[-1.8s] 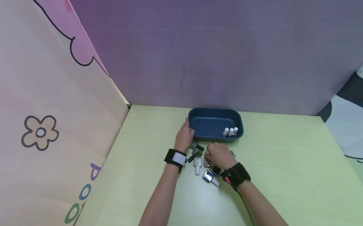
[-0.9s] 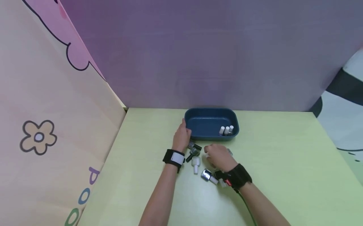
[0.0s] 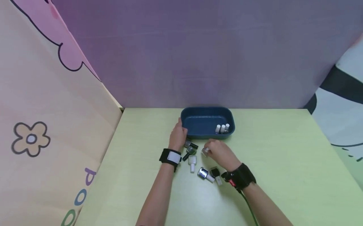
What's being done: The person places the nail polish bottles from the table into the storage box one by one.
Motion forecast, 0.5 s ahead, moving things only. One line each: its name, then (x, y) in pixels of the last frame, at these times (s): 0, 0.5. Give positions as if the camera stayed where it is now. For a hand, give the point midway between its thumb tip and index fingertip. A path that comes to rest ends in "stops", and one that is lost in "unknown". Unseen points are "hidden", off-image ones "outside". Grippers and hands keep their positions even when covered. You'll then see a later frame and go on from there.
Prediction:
pink glitter nail polish bottle: (205, 151) (207, 142)
right hand: (206, 152) (209, 143)

